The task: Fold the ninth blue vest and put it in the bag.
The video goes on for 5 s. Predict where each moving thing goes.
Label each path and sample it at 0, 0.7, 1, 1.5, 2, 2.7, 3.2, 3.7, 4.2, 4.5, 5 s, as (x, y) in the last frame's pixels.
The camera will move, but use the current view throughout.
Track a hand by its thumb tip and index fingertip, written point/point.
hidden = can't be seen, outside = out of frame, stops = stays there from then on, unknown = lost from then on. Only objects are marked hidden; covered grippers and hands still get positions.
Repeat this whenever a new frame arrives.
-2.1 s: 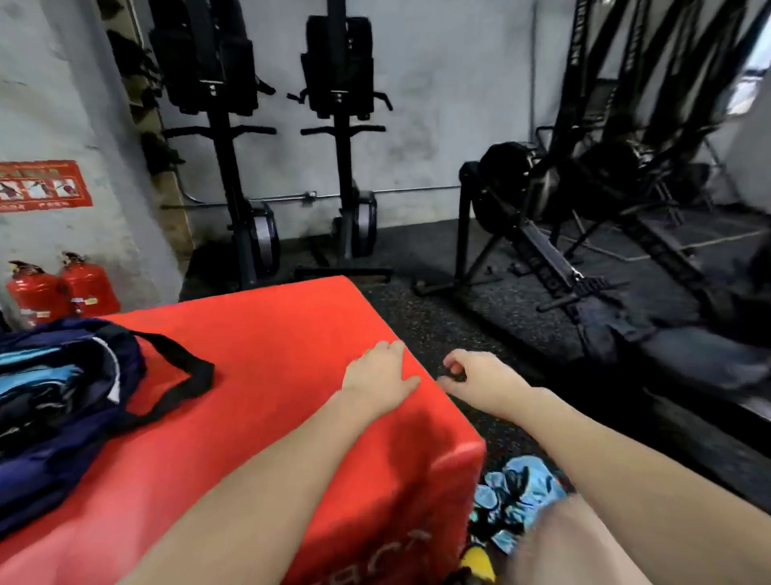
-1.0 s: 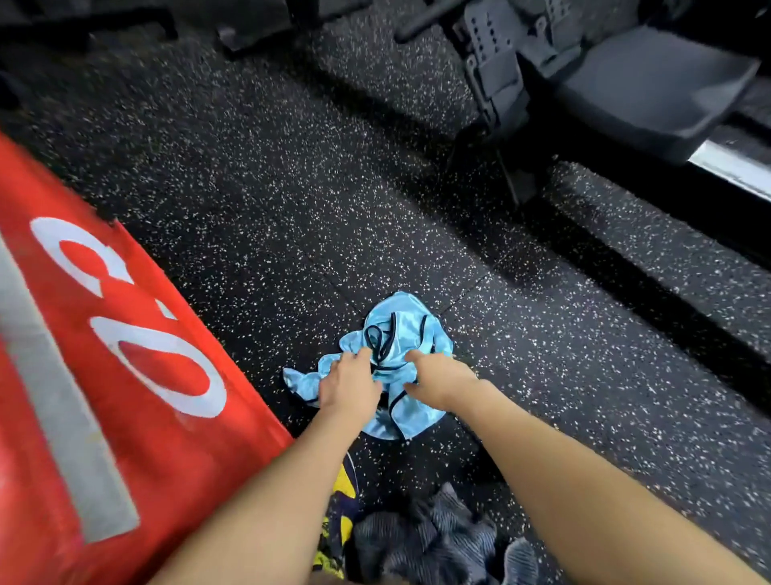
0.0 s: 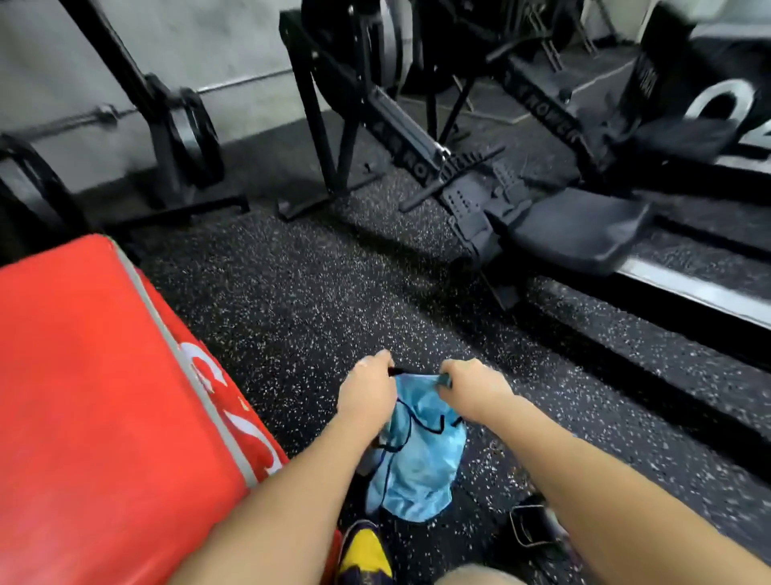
light blue vest with black trim: (418, 440) outside hidden outside outside outside outside outside outside outside outside

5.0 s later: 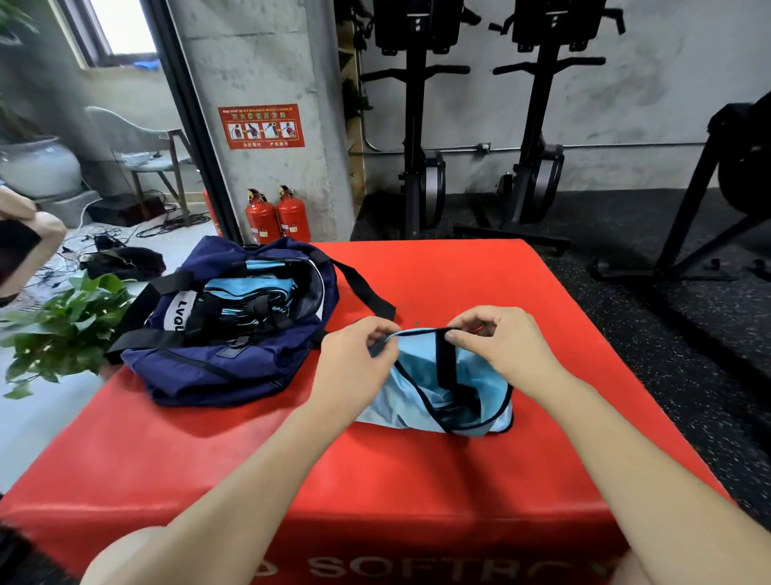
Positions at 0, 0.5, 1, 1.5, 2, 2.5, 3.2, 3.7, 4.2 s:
light blue vest with black trim: (436, 384) (422, 392) (435, 367) (435, 344) (429, 368) (431, 371) (446, 262) (490, 123) (456, 236)
left hand: (394, 342)/(401, 335) (335, 376)/(348, 351) (363, 367)/(370, 344) (389, 285)/(389, 269) (412, 374)/(414, 358) (383, 336)/(394, 322) (378, 122)/(385, 79) outside (327, 43)/(331, 41)
right hand: (447, 337)/(450, 332) (493, 340)/(483, 320) (425, 393)/(435, 396) (488, 303)/(488, 306) (422, 377)/(418, 351) (444, 326)/(442, 315) (613, 89)/(606, 91) outside (610, 38)/(601, 39)

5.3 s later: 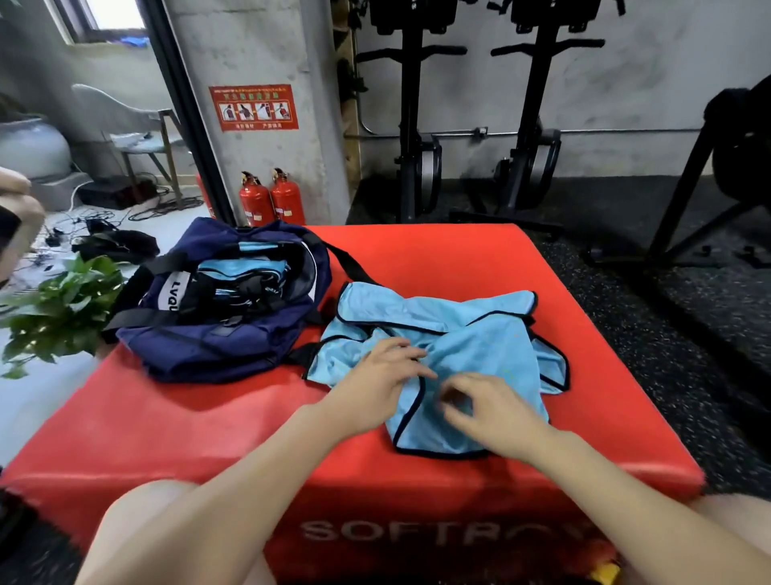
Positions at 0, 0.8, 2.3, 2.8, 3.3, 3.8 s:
left hand: (393, 377)/(433, 374) (347, 400)/(336, 397) (408, 326)/(411, 310) (352, 297)/(364, 286) (314, 345)/(328, 344) (317, 433)/(330, 437)
right hand: (440, 406)/(437, 401) (474, 421)/(473, 411) (477, 324)/(467, 300) (514, 291)/(507, 285) (551, 344)/(537, 343) (546, 450)/(542, 431)

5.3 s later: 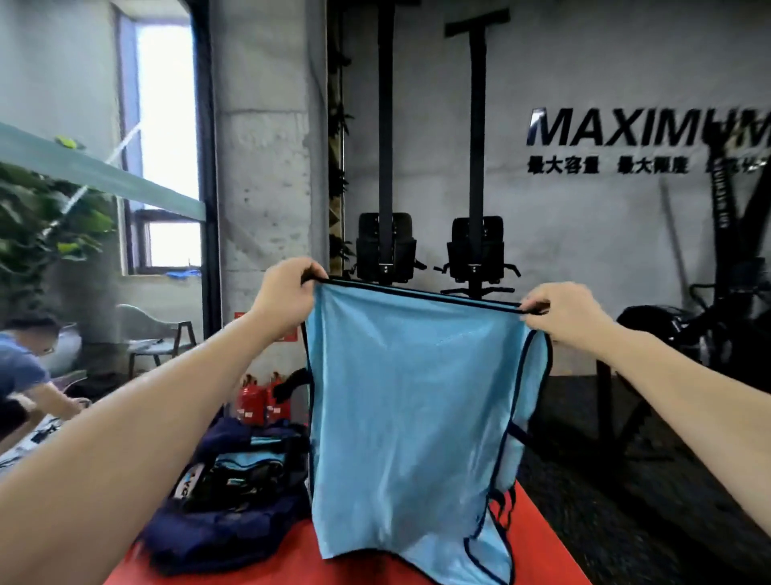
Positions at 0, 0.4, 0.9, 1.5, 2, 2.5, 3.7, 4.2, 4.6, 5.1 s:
light blue vest with black trim: (416, 422) (422, 372) (415, 369) (413, 375) (416, 339) (408, 351) (452, 575) (451, 563) (453, 576) (450, 564)
left hand: (307, 283)/(326, 281) (297, 183)/(316, 182) (295, 217)/(306, 204) (302, 259)/(318, 266) (334, 235)/(353, 236) (313, 311)/(329, 309) (356, 500)/(366, 492) (368, 482)/(375, 475) (356, 508)/(366, 492) (363, 498)/(365, 477)
right hand: (528, 319)/(524, 315) (573, 233)/(555, 221) (570, 247)/(554, 239) (535, 280)/(508, 284) (492, 244)/(486, 245) (497, 315)/(487, 310) (518, 515)/(510, 495) (515, 489)/(516, 482) (508, 511)/(509, 503) (493, 495)/(504, 477)

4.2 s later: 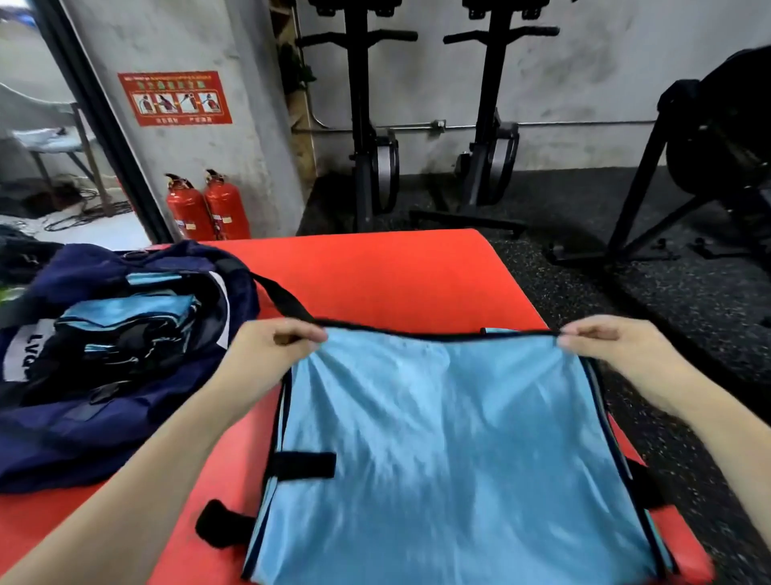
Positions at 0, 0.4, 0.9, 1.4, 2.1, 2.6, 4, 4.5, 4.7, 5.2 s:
light blue vest with black trim: (446, 458) (445, 451) (441, 436) (430, 430) (439, 429) (452, 429) (480, 446) (489, 470) (495, 491) (516, 531)
left hand: (313, 343)/(324, 334) (303, 369)/(317, 347) (310, 359)/(314, 328) (334, 428)/(306, 399) (371, 451)/(332, 400) (375, 382)/(349, 346) (438, 559)/(432, 478) outside/(410, 559) outside (371, 539)/(372, 531)
right hand: (558, 346)/(560, 335) (530, 361)/(534, 352) (513, 343)/(531, 316) (476, 414)/(477, 370) (479, 430)/(495, 377) (470, 428)/(484, 371) (555, 535)/(559, 451) outside/(597, 548) outside/(617, 581) (649, 562)/(646, 555)

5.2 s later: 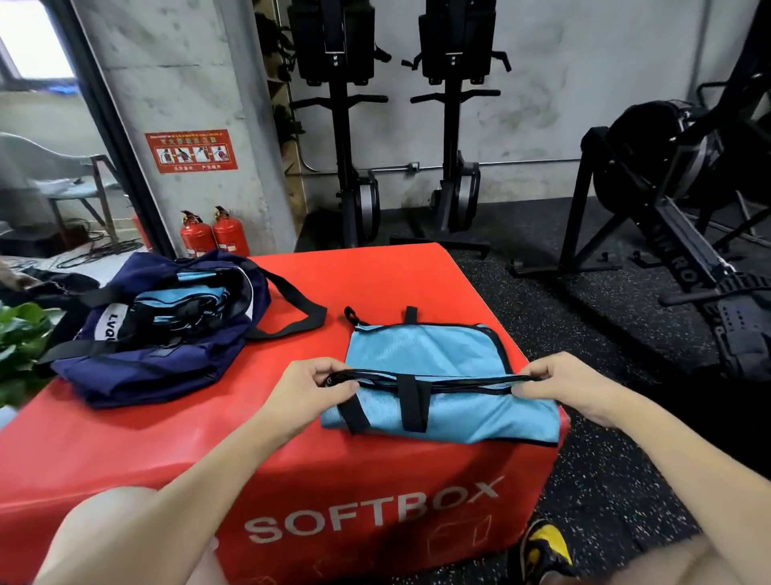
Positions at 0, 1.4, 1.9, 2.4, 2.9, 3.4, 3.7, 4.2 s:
light blue vest with black trim: (436, 384) (422, 369) (423, 368) (424, 373) (423, 367) (438, 364) (422, 375) (422, 374)
left hand: (353, 390)/(354, 386) (371, 357)/(373, 344) (380, 336)/(384, 312) (379, 331)/(361, 314) (412, 381)/(395, 371) (405, 358)/(394, 331) (384, 325)/(380, 308) (402, 343)/(386, 322)
right hand: (511, 397)/(513, 397) (421, 349)/(402, 343) (408, 342)/(400, 319) (403, 343)/(399, 320) (418, 344)/(416, 342) (429, 339)/(430, 326) (434, 345)/(444, 336) (443, 353)/(450, 338)

